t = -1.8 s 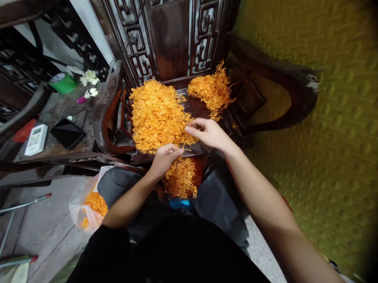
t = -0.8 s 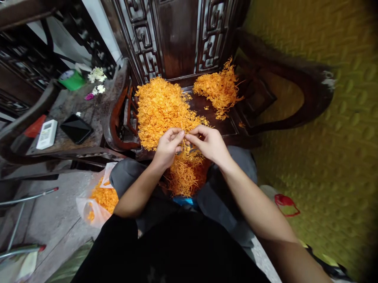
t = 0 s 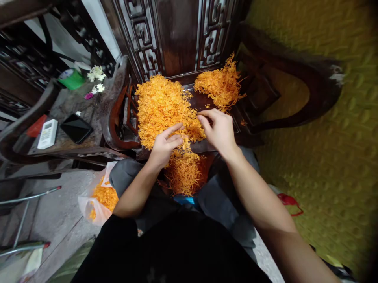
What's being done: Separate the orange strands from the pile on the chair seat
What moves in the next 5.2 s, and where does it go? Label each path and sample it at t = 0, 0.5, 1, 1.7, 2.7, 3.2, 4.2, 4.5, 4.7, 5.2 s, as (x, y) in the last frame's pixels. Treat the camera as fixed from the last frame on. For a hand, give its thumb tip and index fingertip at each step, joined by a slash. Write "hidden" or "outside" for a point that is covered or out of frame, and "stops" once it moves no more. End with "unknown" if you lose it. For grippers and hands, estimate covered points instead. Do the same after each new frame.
branching bunch of orange strands: (184, 145) (185, 155) (176, 149) (188, 161) (180, 149) (187, 145) (212, 154) (208, 140) (205, 154) (191, 143)
left hand: (186, 139)/(184, 125) (195, 151)/(189, 146) (185, 134)/(181, 132) (198, 141)/(192, 135) (191, 131)/(184, 128) (187, 131)/(181, 127) (187, 144)/(194, 146) (181, 146)/(192, 149) (177, 148)/(186, 153) (179, 149)/(188, 157)
right hand: (198, 121)/(194, 118) (186, 143)/(191, 144) (195, 122)/(199, 120) (193, 131)/(194, 132) (188, 128)/(189, 127) (204, 120)/(204, 117) (207, 128)/(206, 125) (211, 128)/(207, 132) (205, 132)/(207, 131) (221, 131)/(221, 122)

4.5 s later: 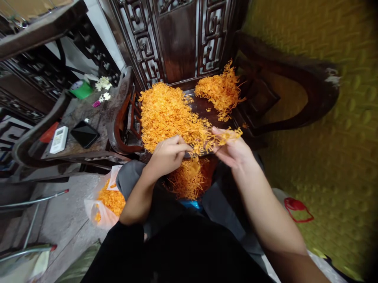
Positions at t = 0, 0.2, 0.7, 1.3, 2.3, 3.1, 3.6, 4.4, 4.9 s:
branching bunch of orange strands: (207, 142) (204, 156) (191, 146) (210, 158) (177, 162) (201, 153) (192, 152) (171, 158) (178, 157)
left hand: (182, 149)/(192, 152) (178, 150)/(187, 155) (179, 152)/(189, 159) (188, 145)/(192, 138) (169, 123)/(174, 133) (195, 147)/(192, 146) (196, 145)/(194, 141) (173, 134)/(171, 138) (178, 135)/(179, 138)
right hand: (209, 131)/(206, 135) (204, 135)/(206, 134) (218, 134)/(218, 125) (215, 142)/(216, 135) (188, 147)/(184, 141) (198, 172)/(186, 167) (194, 154)/(198, 139) (231, 139)/(233, 130) (207, 137)/(208, 132)

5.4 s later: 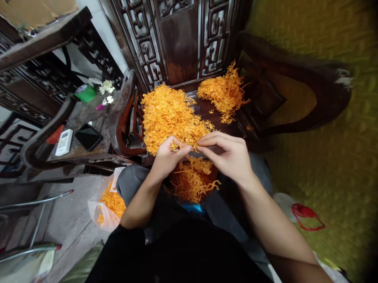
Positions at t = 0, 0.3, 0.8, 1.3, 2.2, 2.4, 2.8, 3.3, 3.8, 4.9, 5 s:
branching bunch of orange strands: (192, 164) (188, 151) (179, 162) (183, 159) (186, 166) (180, 169) (181, 167) (184, 160) (178, 169) (193, 169) (194, 169)
left hand: (191, 145)/(182, 149) (184, 145)/(177, 151) (185, 145)/(172, 147) (190, 148)/(178, 150) (196, 166)/(190, 134) (188, 155)/(187, 138) (178, 139)/(177, 141) (193, 150)/(181, 158) (186, 142)/(174, 154) (202, 152)/(200, 157) (203, 151)/(201, 156)
right hand: (200, 148)/(199, 149) (203, 160)/(199, 166) (203, 122)/(201, 119) (198, 150)/(195, 151) (186, 155)/(186, 161) (244, 123)/(239, 130) (216, 137)/(210, 145) (186, 155)/(196, 163) (207, 154)/(206, 155) (215, 132)/(210, 134) (210, 133)/(207, 135)

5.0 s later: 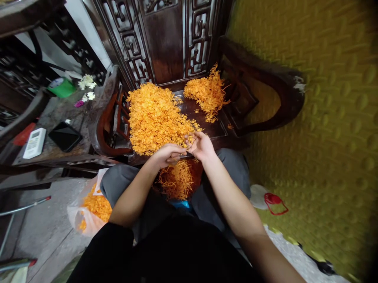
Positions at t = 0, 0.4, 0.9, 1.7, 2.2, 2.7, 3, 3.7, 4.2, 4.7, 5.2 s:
branching bunch of orange strands: (178, 167) (180, 163) (173, 161) (164, 159) (152, 148) (172, 153) (168, 151) (179, 161) (179, 173) (173, 182) (170, 184)
left hand: (187, 150)/(185, 154) (187, 145)/(185, 149) (185, 141)/(184, 147) (171, 131)/(173, 137) (152, 129)/(160, 140) (167, 139)/(166, 145) (166, 138)/(166, 148) (167, 133)/(170, 139) (171, 136)/(172, 149) (169, 142)/(168, 154) (177, 149)/(170, 162)
right hand: (194, 132)/(192, 134) (180, 136)/(184, 137) unknown

